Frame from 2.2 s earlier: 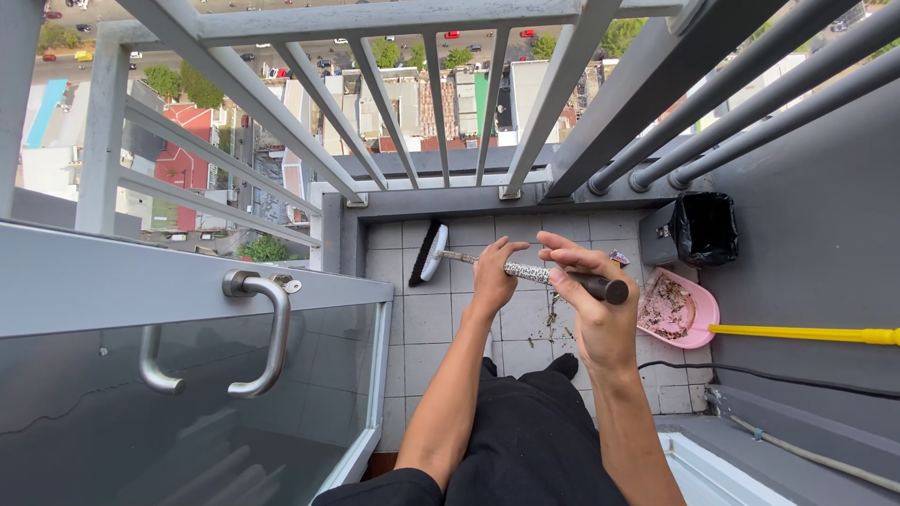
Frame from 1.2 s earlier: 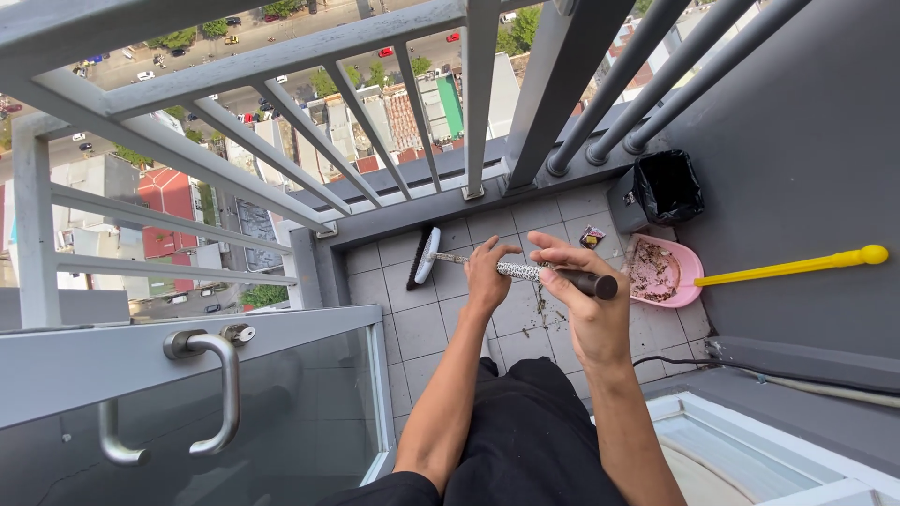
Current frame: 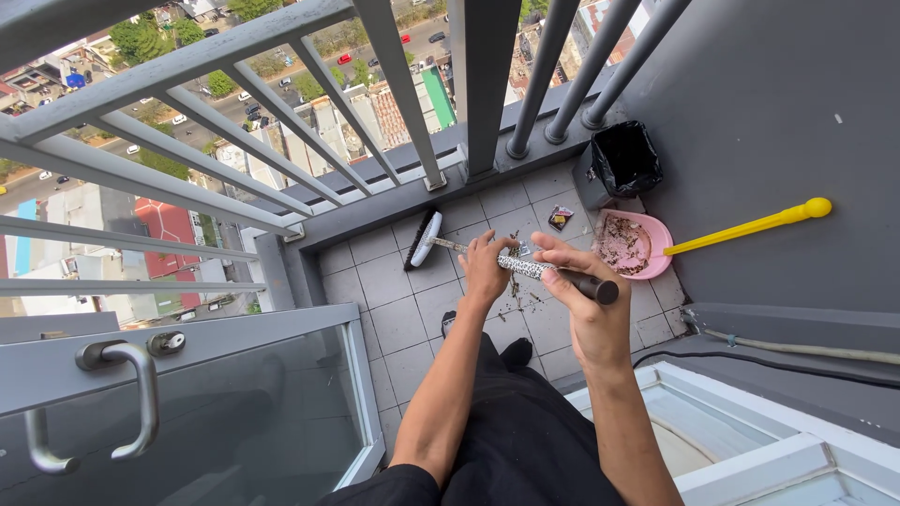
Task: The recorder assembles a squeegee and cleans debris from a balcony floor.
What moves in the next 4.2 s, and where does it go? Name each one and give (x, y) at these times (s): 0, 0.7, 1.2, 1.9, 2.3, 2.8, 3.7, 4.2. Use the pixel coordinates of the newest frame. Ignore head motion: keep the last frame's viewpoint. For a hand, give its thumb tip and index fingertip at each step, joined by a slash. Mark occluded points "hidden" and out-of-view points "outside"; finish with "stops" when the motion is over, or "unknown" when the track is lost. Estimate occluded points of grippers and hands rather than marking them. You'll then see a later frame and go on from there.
broom with patterned handle: (502, 261) (588, 269) (610, 261) (569, 250) (578, 256) (647, 252) (592, 227) (553, 216)
pile of dry leaf debris: (517, 292) (587, 298) (640, 299) (640, 299) (640, 299) (718, 264) (529, 296) (529, 296)
left hand: (511, 262)/(516, 245) (586, 269)/(596, 248) (615, 259)/(608, 235) (558, 259)/(578, 236) (565, 263)/(582, 241) (640, 255)/(646, 234) (575, 239)/(598, 219) (552, 234)/(568, 214)
right hand: (546, 274)/(547, 256) (638, 286)/(637, 265) (649, 289)/(649, 273) (652, 266)/(661, 247) (647, 269)/(654, 245) (717, 260)/(720, 238) (671, 240)/(679, 220) (606, 216)/(609, 198)

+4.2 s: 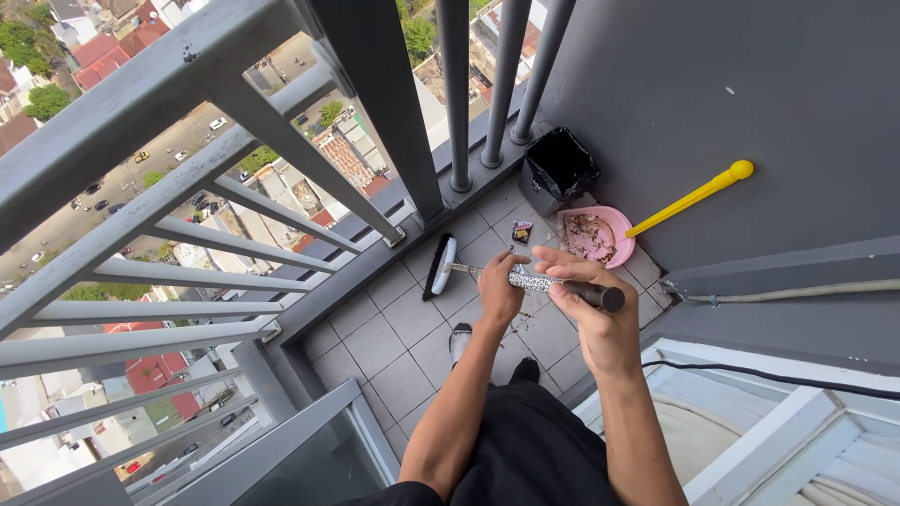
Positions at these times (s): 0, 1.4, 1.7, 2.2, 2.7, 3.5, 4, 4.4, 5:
broom with patterned handle: (510, 278) (487, 265) (481, 269) (493, 264) (494, 259) (561, 241) (647, 236) (675, 233) (615, 226)
purple and yellow wrapper: (522, 232) (522, 232) (522, 232) (522, 232) (522, 232) (522, 232) (638, 184) (670, 184) (670, 184)
pile of dry leaf debris: (523, 319) (523, 319) (523, 319) (523, 319) (523, 319) (523, 319) (608, 248) (636, 239) (651, 259)
left hand: (517, 281)/(526, 259) (501, 274)/(514, 254) (493, 273)/(505, 260) (504, 276)/(523, 252) (503, 270)/(515, 250) (556, 259)/(561, 234) (632, 249)/(640, 234) (648, 253)/(668, 232) (600, 243)/(606, 224)
right hand: (555, 288)/(552, 273) (529, 277)/(528, 266) (513, 278)/(511, 269) (519, 278)/(519, 268) (530, 271)/(535, 248) (625, 236)/(628, 206) (727, 225)/(727, 201) (786, 213)/(799, 195) (696, 223)/(692, 207)

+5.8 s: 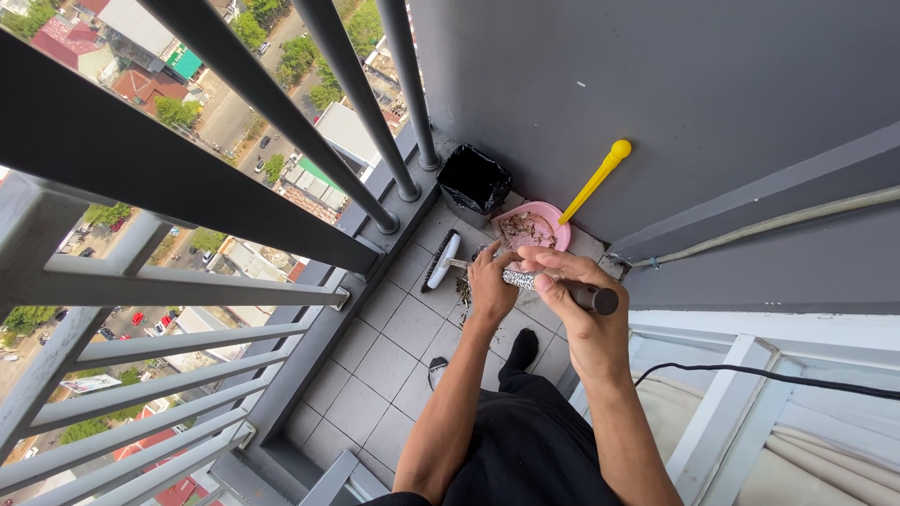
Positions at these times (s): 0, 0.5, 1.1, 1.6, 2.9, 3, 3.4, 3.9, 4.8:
broom with patterned handle: (505, 275) (489, 264) (518, 278) (498, 276) (580, 258) (583, 258) (600, 258) (629, 261) (630, 257)
purple and yellow wrapper: (485, 260) (485, 260) (485, 260) hidden (548, 241) (553, 240) hidden hidden hidden
pile of dry leaf debris: (463, 292) (463, 292) (469, 299) (464, 297) (532, 282) (536, 280) (544, 281) (561, 285) (561, 285)
left hand: (519, 271)/(519, 256) (498, 269)/(500, 247) (528, 279)/(530, 258) (505, 278)/(512, 258) (579, 262)/(576, 244) (582, 262)/(579, 244) (596, 265)/(595, 245) (623, 267)/(623, 248) (618, 265)/(629, 245)
right hand: (540, 278)/(538, 259) (525, 279)/(522, 264) (554, 282)/(550, 264) (550, 287)/(548, 270) (644, 265)/(639, 258) (649, 266)/(644, 256) (674, 262)/(669, 255) (695, 274)/(691, 267) (721, 267)/(727, 263)

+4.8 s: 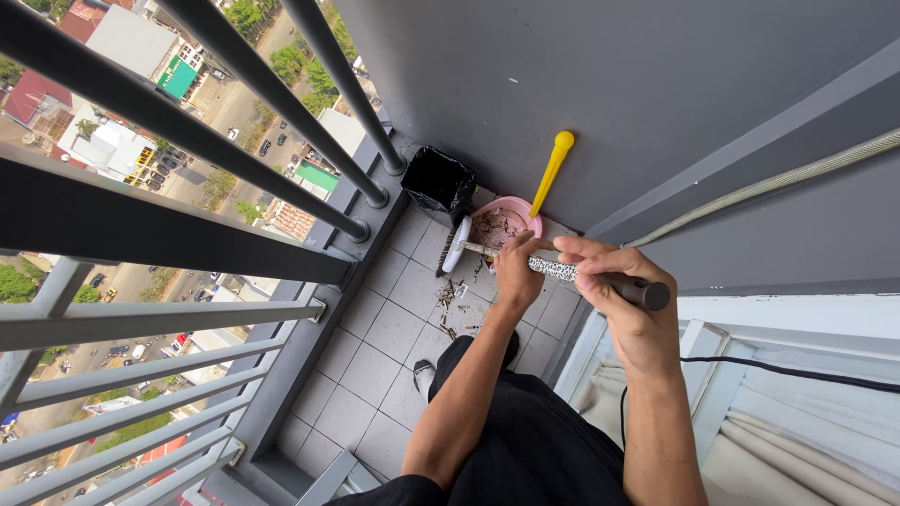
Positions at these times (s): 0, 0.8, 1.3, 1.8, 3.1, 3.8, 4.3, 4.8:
broom with patterned handle: (532, 263) (566, 255) (552, 252) (532, 260) (557, 255) (567, 258) (541, 261) (481, 265)
pile of dry leaf debris: (447, 301) (447, 301) (447, 301) (463, 297) (481, 302) (445, 327) stops
left hand: (543, 266)/(550, 246) (578, 253)/(577, 235) (560, 254)/(565, 233) (536, 260)/(540, 241) (555, 261)/(567, 237) (584, 257)/(577, 243) (545, 261)/(554, 236) (493, 272)/(509, 248)
right hand: (581, 274)/(583, 271) (586, 279)/(586, 276) (603, 261)/(606, 255) (573, 259)/(571, 248) (614, 252)/(616, 251) (604, 272)/(603, 270) (593, 272)/(595, 273) (520, 266)/(516, 264)

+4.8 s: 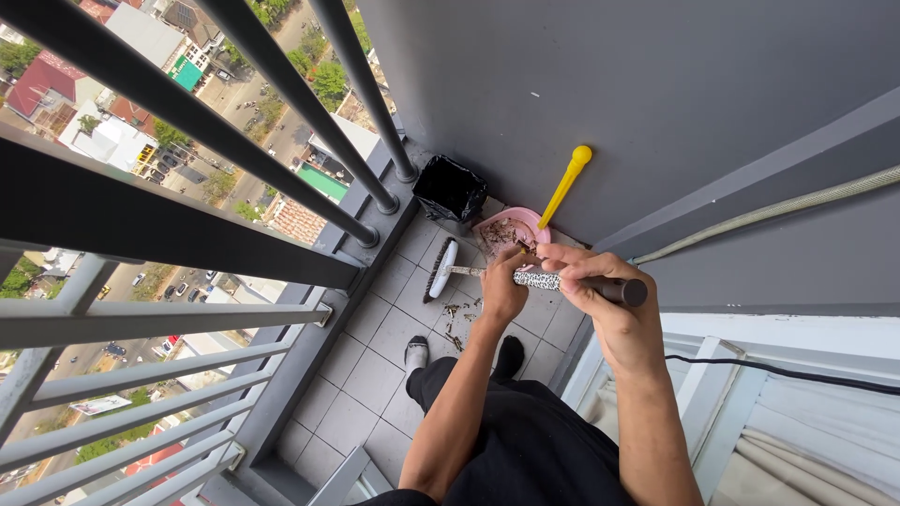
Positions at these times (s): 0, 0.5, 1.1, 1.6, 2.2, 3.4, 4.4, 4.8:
broom with patterned handle: (516, 277) (430, 259) (397, 273) (375, 286) (401, 318) (495, 445) (533, 493) (537, 492)
pile of dry leaf debris: (454, 318) (454, 318) (454, 318) (454, 318) (454, 318) (454, 318) outside outside
left hand: (520, 284)/(537, 260) (447, 271)/(464, 248) (426, 283)/(439, 265) (410, 297)/(428, 280) (435, 319)/(447, 308) (503, 424)/(529, 415) (535, 458)/(553, 443) (543, 459)/(560, 447)
right hand: (568, 280)/(566, 278) (455, 264)/(454, 257) (381, 279)/(379, 272) (358, 311)/(355, 304) (377, 353)/(375, 350) outside outside outside

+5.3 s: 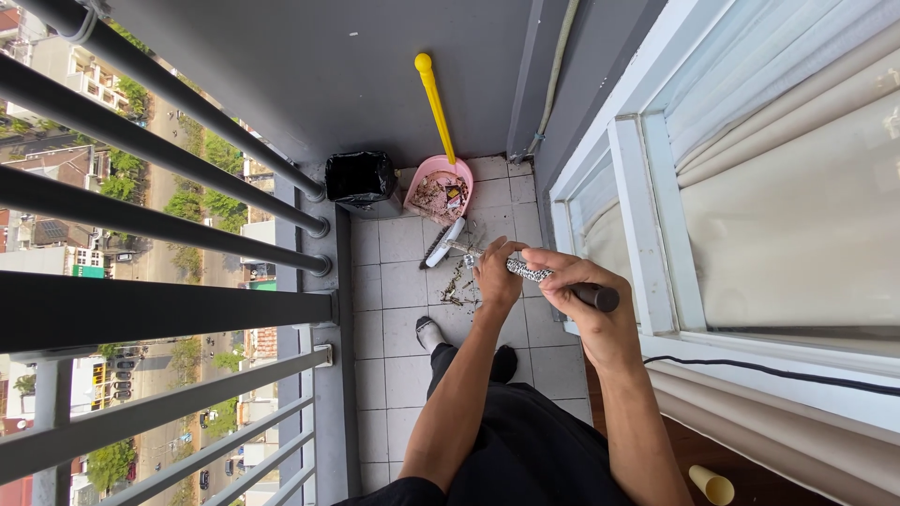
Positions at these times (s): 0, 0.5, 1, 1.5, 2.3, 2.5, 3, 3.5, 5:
broom with patterned handle: (509, 264) (522, 271) (514, 270) (524, 275) (530, 280) (530, 282) (518, 274) (531, 281) (550, 275)
pile of dry leaf debris: (454, 287) (451, 297) (448, 297) (448, 305) (456, 303) (455, 309) (455, 311) (460, 323) (450, 327)
left hand: (522, 268)/(525, 248) (530, 281)/(540, 253) (521, 273)/(531, 252) (532, 281)/(546, 258) (533, 287)/(545, 261) (534, 291)/(551, 265) (522, 277)/(534, 255) (531, 286)/(551, 263) (555, 273)/(572, 248)
right hand: (547, 286)/(547, 285) (560, 284)/(561, 282) (550, 286)/(550, 284) (569, 286)/(570, 283) (564, 290)/(565, 288) (574, 289)/(577, 289) (558, 288)/(557, 283) (577, 285)/(581, 251) (604, 283)/(615, 260)

